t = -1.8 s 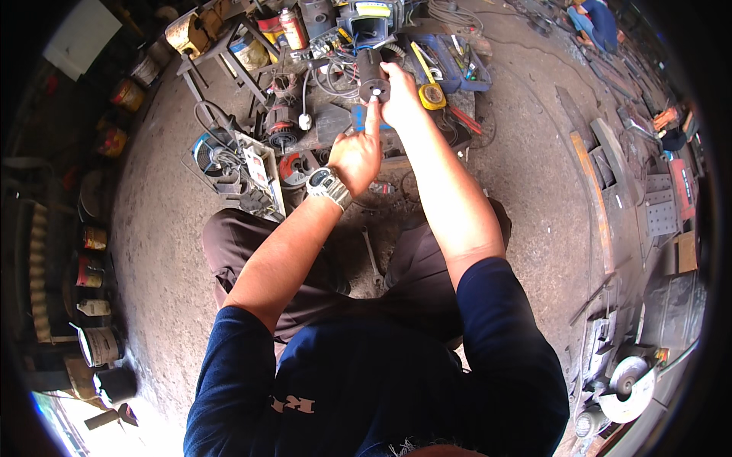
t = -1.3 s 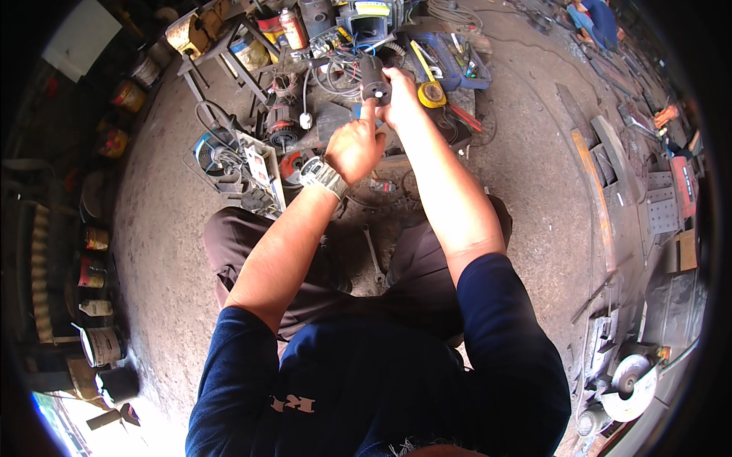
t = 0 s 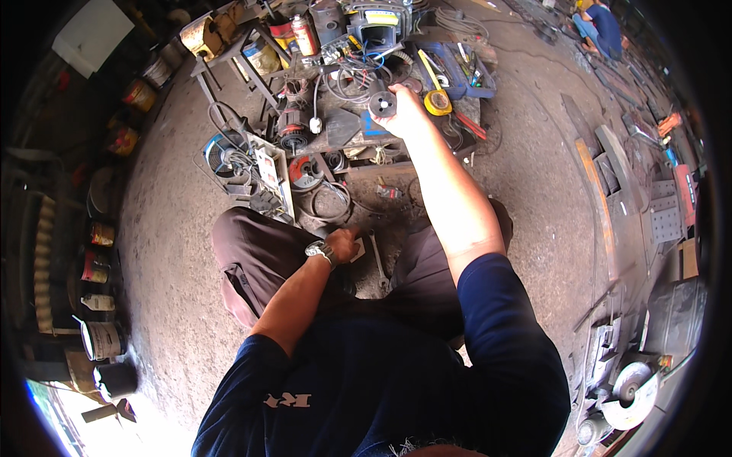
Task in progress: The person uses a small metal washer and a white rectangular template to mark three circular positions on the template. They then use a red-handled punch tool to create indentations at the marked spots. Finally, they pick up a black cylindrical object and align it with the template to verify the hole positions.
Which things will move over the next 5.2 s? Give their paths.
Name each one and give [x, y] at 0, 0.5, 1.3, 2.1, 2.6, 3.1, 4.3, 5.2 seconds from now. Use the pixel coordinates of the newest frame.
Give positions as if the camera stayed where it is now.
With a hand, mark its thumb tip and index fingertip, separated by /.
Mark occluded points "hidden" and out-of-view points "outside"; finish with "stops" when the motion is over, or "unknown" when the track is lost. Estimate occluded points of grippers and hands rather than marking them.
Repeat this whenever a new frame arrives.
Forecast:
black cylindrical motor: [381, 98] [381, 101] [380, 106] [381, 108] [380, 108] [380, 105] [381, 104] [396, 113]
white rectangular template with holes: [358, 249] [357, 251] [356, 252] [358, 251] [358, 252] [357, 252] [359, 252] [350, 189]
left hand: [357, 247]/[355, 233] [356, 247]/[355, 236] [356, 250]/[354, 239] [356, 249]/[355, 238] [355, 247]/[354, 239] [356, 249]/[354, 238] [357, 247]/[356, 239] [344, 187]/[344, 185]
right hand: [389, 86]/[380, 89] [389, 90]/[381, 93] [388, 94]/[375, 95] [389, 95]/[377, 96] [390, 96]/[377, 96] [388, 91]/[378, 94] [388, 91]/[380, 93] [404, 98]/[395, 103]

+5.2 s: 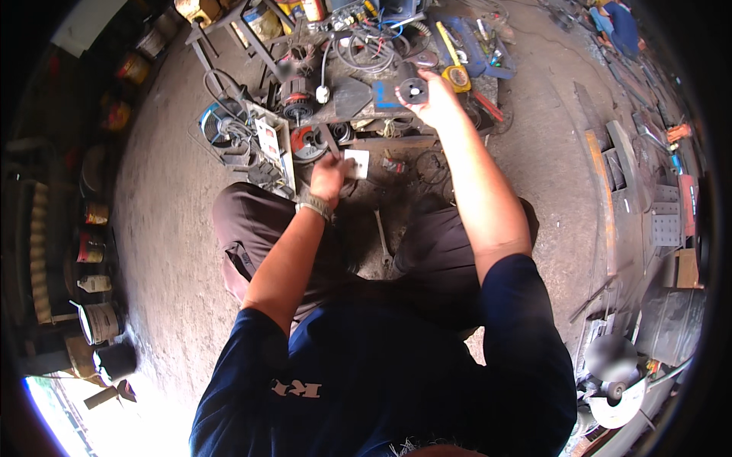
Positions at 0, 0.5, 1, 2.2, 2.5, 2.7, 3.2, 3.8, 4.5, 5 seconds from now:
black cylindrical motor: [411, 86] [432, 100] [422, 96] stops
white rectangular template with holes: [357, 163] [359, 122] [352, 122] stops
left hand: [351, 161]/[351, 159] [348, 118]/[349, 120] [341, 120]/[342, 121] stops
right hand: [421, 70]/[410, 74] [442, 85]/[427, 88] [432, 84]/[417, 88] stops

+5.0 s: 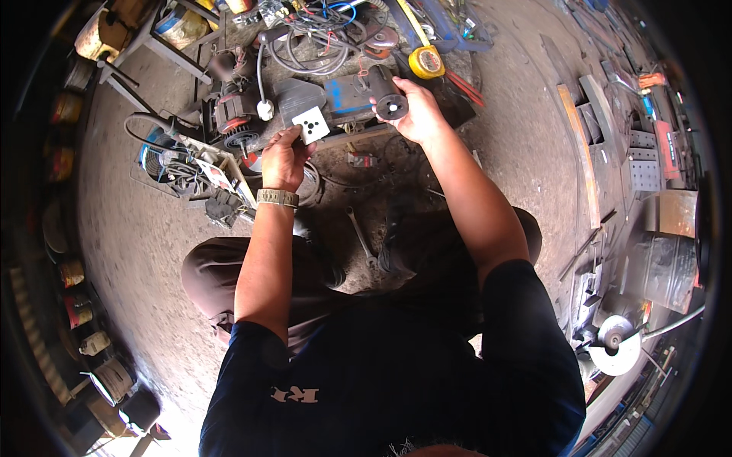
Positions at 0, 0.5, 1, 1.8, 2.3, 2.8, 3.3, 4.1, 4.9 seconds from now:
right hand: [399, 77]/[383, 82] [399, 76]/[380, 82] [399, 77]/[382, 81] [389, 77]/[391, 78] [391, 76]/[397, 76] [385, 75]/[387, 79] [385, 77]/[388, 81] [387, 75]/[390, 77] [386, 74]/[394, 75]

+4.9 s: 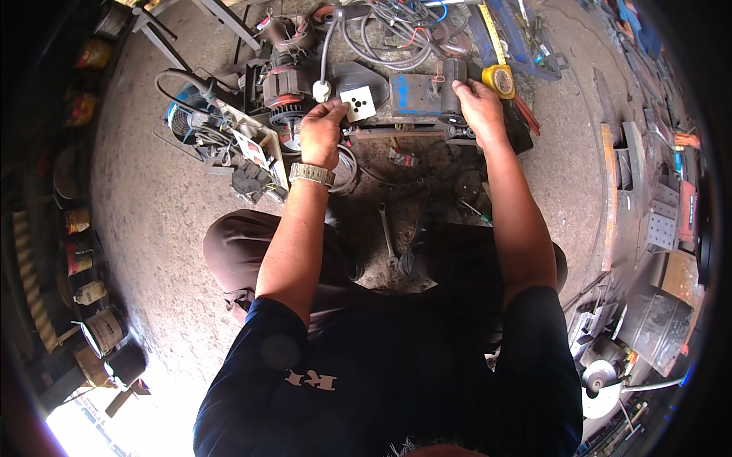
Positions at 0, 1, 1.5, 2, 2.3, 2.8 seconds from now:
left hand: [345, 105]/[344, 105] [344, 117]/[344, 105] [356, 124]/[345, 110] stops
right hand: [454, 81]/[459, 83] [455, 82]/[463, 81] [452, 84]/[475, 81] [446, 105]/[459, 89] [383, 151]/[378, 125] [379, 148]/[371, 117]

